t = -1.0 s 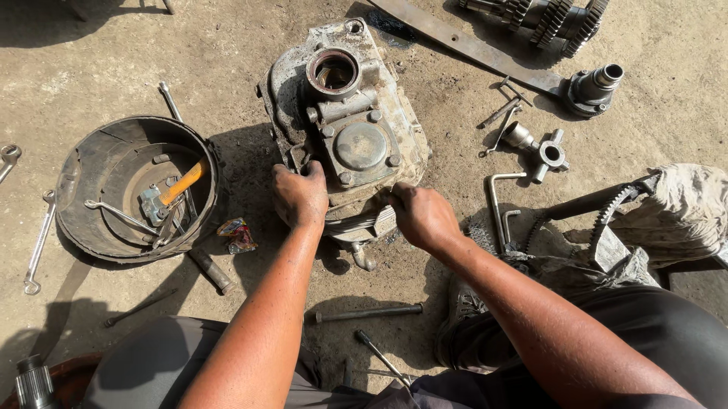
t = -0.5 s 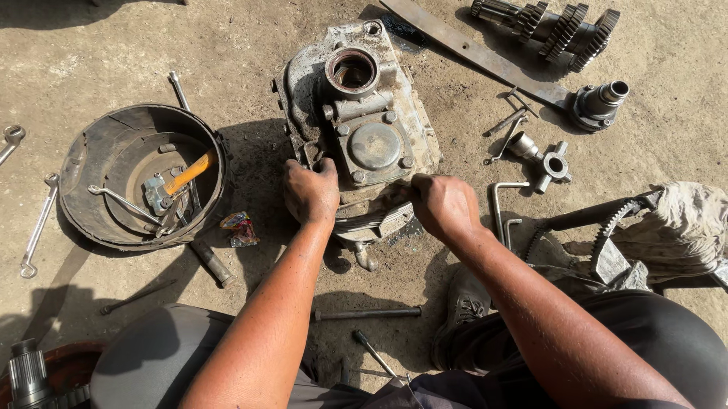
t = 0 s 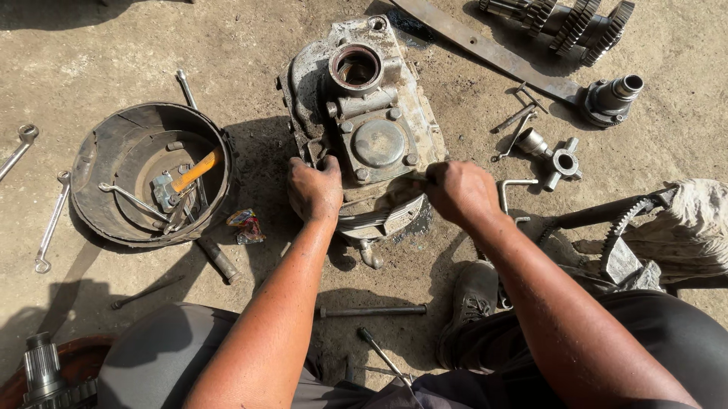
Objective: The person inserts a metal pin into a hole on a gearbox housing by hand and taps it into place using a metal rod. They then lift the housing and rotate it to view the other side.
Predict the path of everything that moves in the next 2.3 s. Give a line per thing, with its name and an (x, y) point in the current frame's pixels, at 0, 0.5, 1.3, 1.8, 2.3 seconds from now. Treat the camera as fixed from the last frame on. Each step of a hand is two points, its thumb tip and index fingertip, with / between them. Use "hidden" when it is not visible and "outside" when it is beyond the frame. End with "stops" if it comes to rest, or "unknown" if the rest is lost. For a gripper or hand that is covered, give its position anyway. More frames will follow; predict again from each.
small metal pin: (417, 177) (417, 182) (396, 194) stops
left hand: (331, 158)/(311, 169) (330, 155)/(308, 166) (317, 144)/(307, 161) (314, 138)/(311, 158) (319, 137)/(313, 156)
right hand: (420, 182)/(437, 195) (413, 182)/(428, 192) (391, 196)/(413, 204) (402, 206)/(418, 209) (400, 205)/(409, 220)

